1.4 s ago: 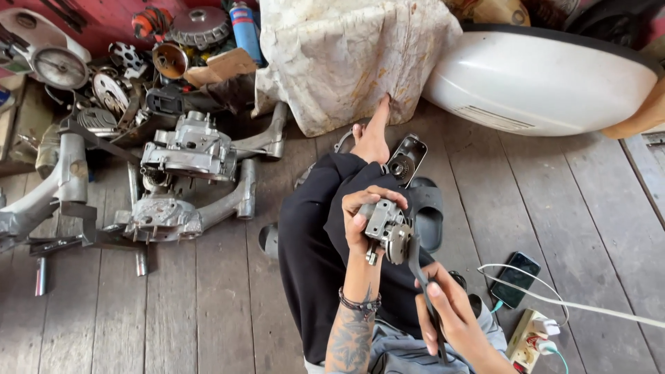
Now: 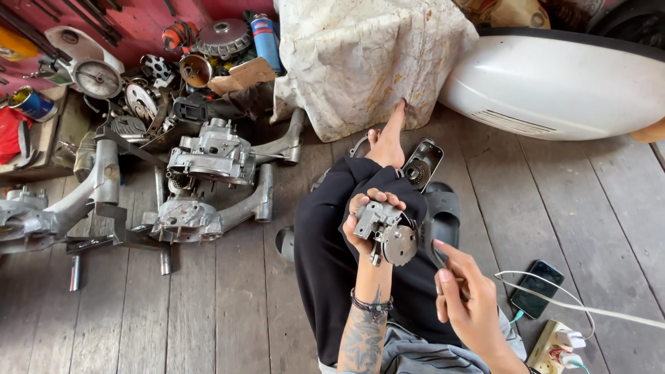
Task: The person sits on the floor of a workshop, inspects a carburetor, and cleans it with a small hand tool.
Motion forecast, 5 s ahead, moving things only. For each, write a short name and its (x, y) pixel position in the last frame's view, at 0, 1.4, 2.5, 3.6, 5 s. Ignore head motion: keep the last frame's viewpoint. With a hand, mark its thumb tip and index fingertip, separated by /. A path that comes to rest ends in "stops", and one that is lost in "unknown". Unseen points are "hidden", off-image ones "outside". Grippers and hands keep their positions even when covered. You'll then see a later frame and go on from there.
gray metal carburetor part: (386, 232) (400, 218) (401, 244) (390, 252) (388, 249)
flat dark metal file: (439, 260) (454, 226) (459, 254) (434, 278) (474, 256)
left hand: (352, 217)/(368, 202) (367, 226)/(400, 172) (371, 273)/(413, 208) (357, 279)/(407, 215) (352, 271)/(405, 214)
right hand: (445, 273)/(436, 247) (404, 250)/(434, 203) (460, 256)/(451, 250) (445, 292)/(422, 247) (433, 322)/(408, 252)

